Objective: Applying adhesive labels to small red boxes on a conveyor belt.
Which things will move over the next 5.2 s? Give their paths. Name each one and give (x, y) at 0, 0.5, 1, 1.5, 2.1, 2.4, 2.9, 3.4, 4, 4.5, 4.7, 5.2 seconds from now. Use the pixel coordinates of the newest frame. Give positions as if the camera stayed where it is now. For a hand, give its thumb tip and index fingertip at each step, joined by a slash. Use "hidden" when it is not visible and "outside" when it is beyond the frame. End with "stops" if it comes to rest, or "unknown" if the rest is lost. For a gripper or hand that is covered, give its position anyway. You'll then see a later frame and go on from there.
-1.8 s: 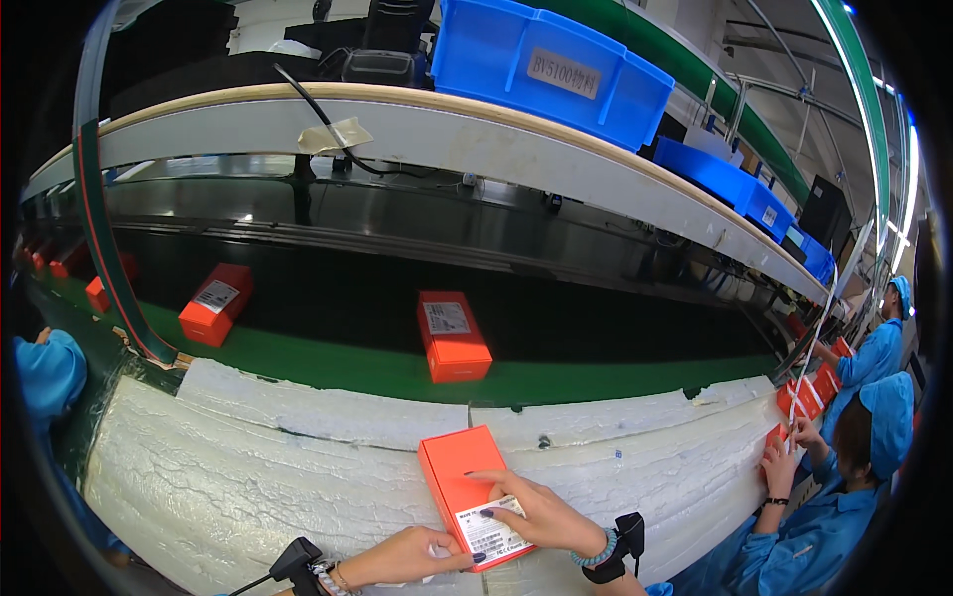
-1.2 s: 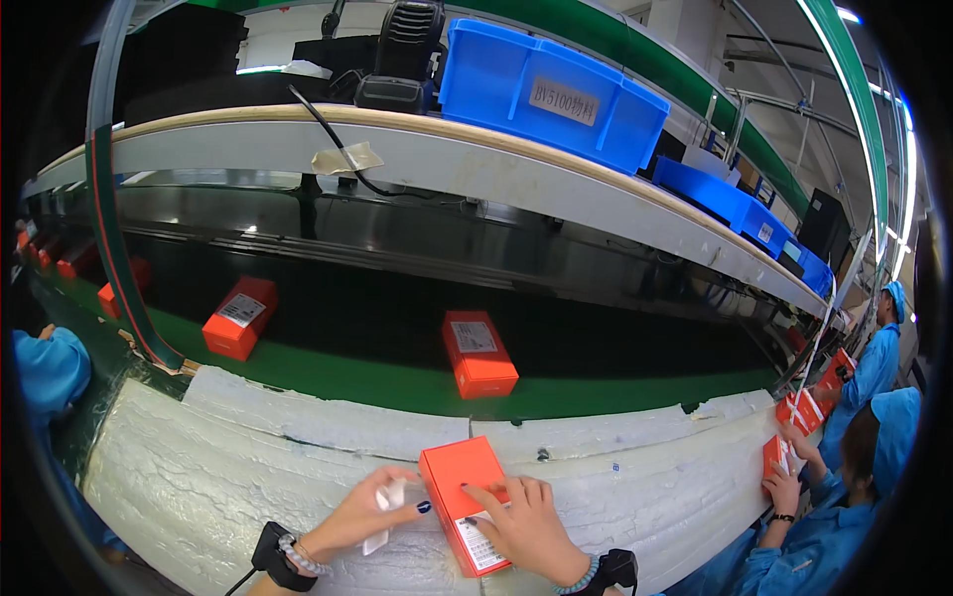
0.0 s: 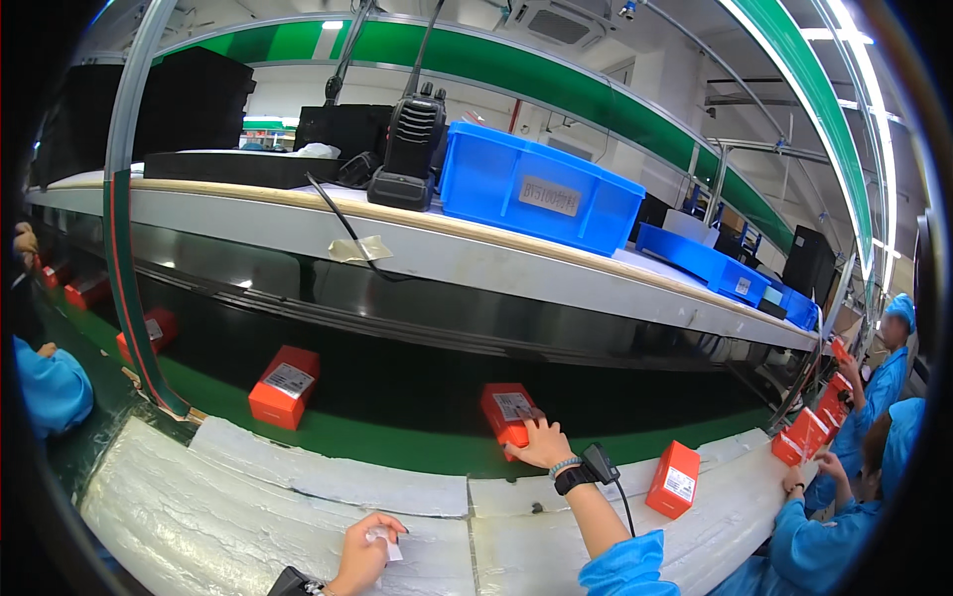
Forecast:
small red box: (511, 417) (468, 509) (466, 547) (469, 541) (475, 541) (476, 542) (474, 545) (470, 547) (637, 497) (679, 486) stops
small red box: (284, 386) (284, 386) (284, 386) (284, 386) (284, 386) (284, 386) (284, 386) (284, 386) (284, 386) (284, 386) (464, 419) (445, 502)
white barcode label: (512, 405) (457, 501) (455, 570) (436, 542) (501, 568) (501, 570) (497, 575) (484, 582) (652, 512) (693, 495) stops
white barcode label: (289, 380) (289, 380) (289, 380) (289, 380) (289, 380) (289, 380) (289, 380) (289, 380) (289, 380) (289, 380) (475, 415) (460, 495)
crumpled white backing paper: (386, 542) (390, 540) (405, 563) (398, 582) outside outside outside (402, 557) (395, 542) (385, 541) (384, 535) (395, 539)
left hand: (386, 540)/(399, 532) (413, 538)/(411, 532) (429, 553)/(434, 554) (410, 537)/(429, 535) outside outside outside (429, 554)/(427, 546) (397, 542)/(393, 516) (392, 533)/(403, 529) (394, 532)/(407, 527) (412, 535)/(412, 527)
right hand: (506, 449)/(525, 412) (482, 567)/(498, 528) (482, 588)/(468, 556) (472, 574)/(456, 548) (496, 569)/(467, 536) (493, 569)/(466, 535) (490, 570)/(464, 540) (467, 571)/(455, 544) (591, 515)/(587, 501) (453, 456)/(481, 418) (442, 434)/(474, 413) (452, 515)/(479, 472)

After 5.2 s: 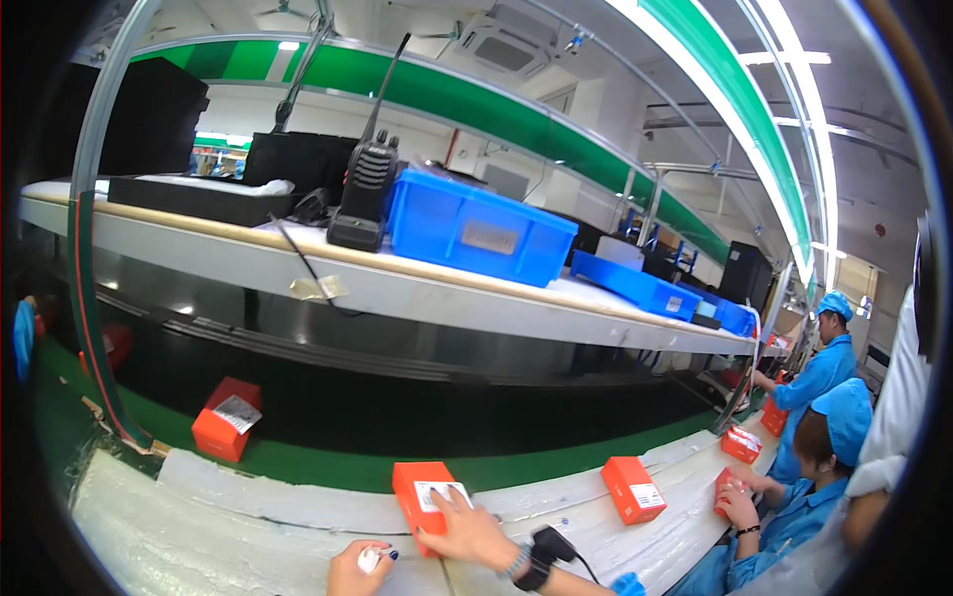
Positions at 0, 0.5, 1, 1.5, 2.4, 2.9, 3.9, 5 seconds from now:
small red box: (429, 504) (432, 541) (438, 523) (443, 508) (430, 529) (406, 552) (605, 522) (605, 522)
small red box: (226, 417) (226, 417) (226, 417) (226, 417) (226, 417) (226, 417) (363, 443) (311, 542)
white barcode label: (442, 495) (441, 560) (409, 541) (463, 548) (452, 569) (433, 585) (659, 499) (659, 499)
white barcode label: (237, 413) (237, 413) (237, 413) (237, 413) (237, 413) (237, 413) (374, 438) (316, 557)
crumpled white backing paper: (369, 559) (387, 574) (368, 590) (377, 576) outside (387, 584) (353, 547) (334, 562)
left hand: (385, 553)/(384, 546) (407, 570)/(407, 568) (373, 551)/(391, 555) (394, 573)/(374, 547) outside (415, 583)/(407, 578) (358, 539)/(363, 536) (357, 566)/(353, 566)
right hand: (419, 532)/(439, 490) outside/(437, 566) (434, 569)/(418, 553) (460, 561)/(436, 527) (452, 566)/(428, 541) (431, 576)/(418, 549) (359, 465)/(393, 430) outside/(383, 554)

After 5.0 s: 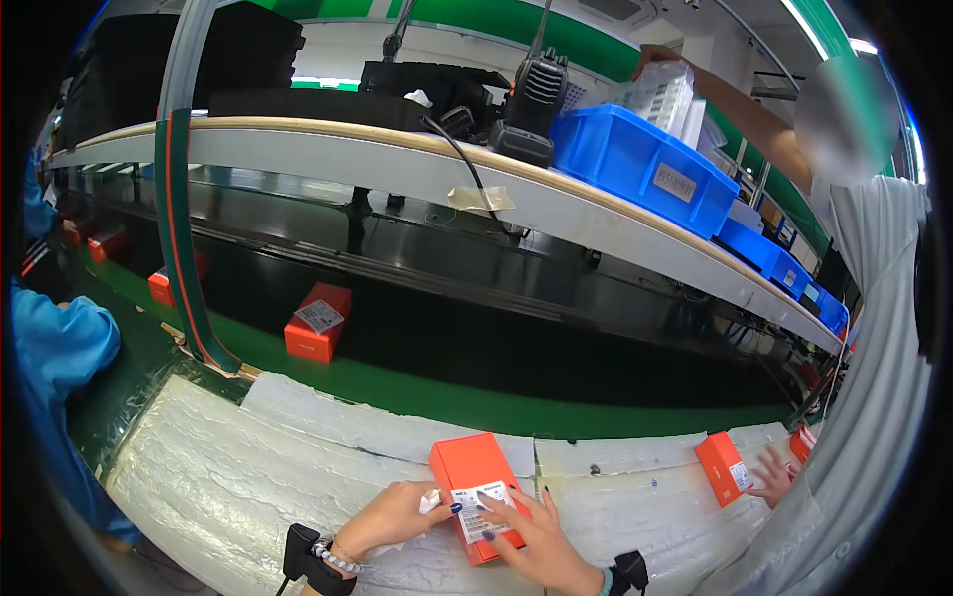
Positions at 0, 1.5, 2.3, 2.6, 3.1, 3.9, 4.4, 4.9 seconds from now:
small red box: (479, 492) (473, 485) (466, 490) (472, 493) (709, 461) stops
small red box: (319, 320) (319, 320) (319, 320) (319, 320) (319, 320) (467, 378) (500, 501) (501, 498)
white barcode label: (484, 511) (494, 508) (479, 518) (483, 537) (725, 471) stops
white barcode label: (319, 314) (319, 314) (319, 314) (319, 314) (319, 314) (474, 373) (506, 517) (482, 527)
crumpled white backing paper: (429, 502) (444, 544) (444, 542) (361, 476) (378, 452) (387, 469) (441, 510) (439, 541)
left hand: (455, 508)/(447, 507) (480, 546)/(456, 548) (473, 538)/(453, 541) (358, 428)/(366, 424) (405, 460)/(387, 430) (410, 462)/(413, 459) (468, 507)/(461, 504) (468, 514)/(478, 510)
right hand: (486, 548)/(486, 497) (500, 504)/(478, 472) (496, 509)/(472, 482) (457, 515)/(448, 489) (580, 446)/(583, 416) (454, 403)/(483, 374) (490, 567)/(504, 517) (482, 524)/(458, 491)

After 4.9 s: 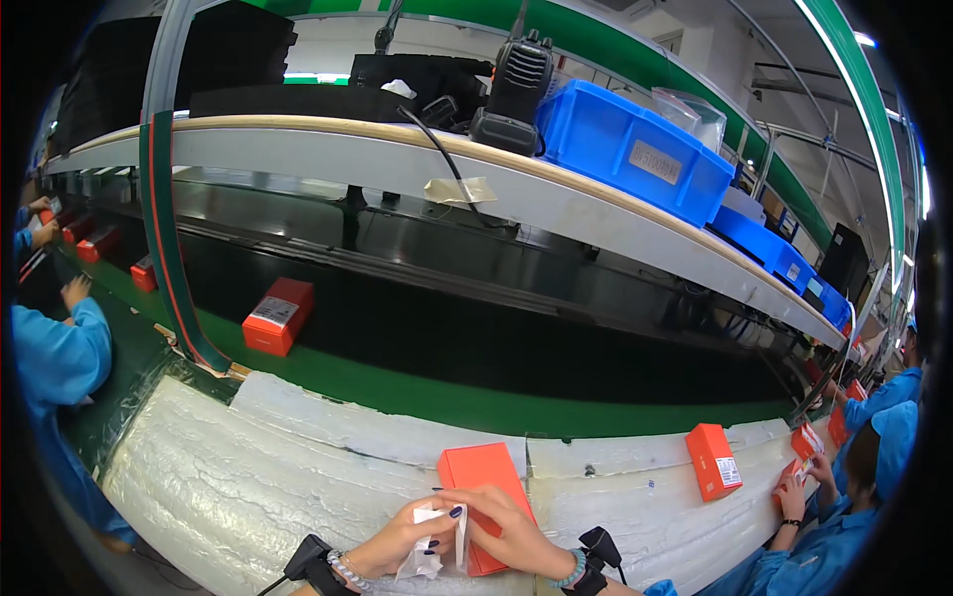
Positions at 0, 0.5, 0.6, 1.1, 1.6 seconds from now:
white barcode label: (460, 536) (534, 492) (517, 482) (502, 517) (501, 520)
crumpled white backing paper: (424, 544) (397, 499) (416, 514) (444, 555) (448, 556)
left hand: (454, 517)/(465, 513) (416, 482)/(410, 479) (442, 502)/(438, 500) (479, 557)/(459, 558) (483, 562)/(454, 562)
right hand: (469, 527)/(445, 494) (577, 479)/(578, 469) (558, 497)/(557, 470) (509, 512)/(487, 480) (509, 514)/(488, 485)

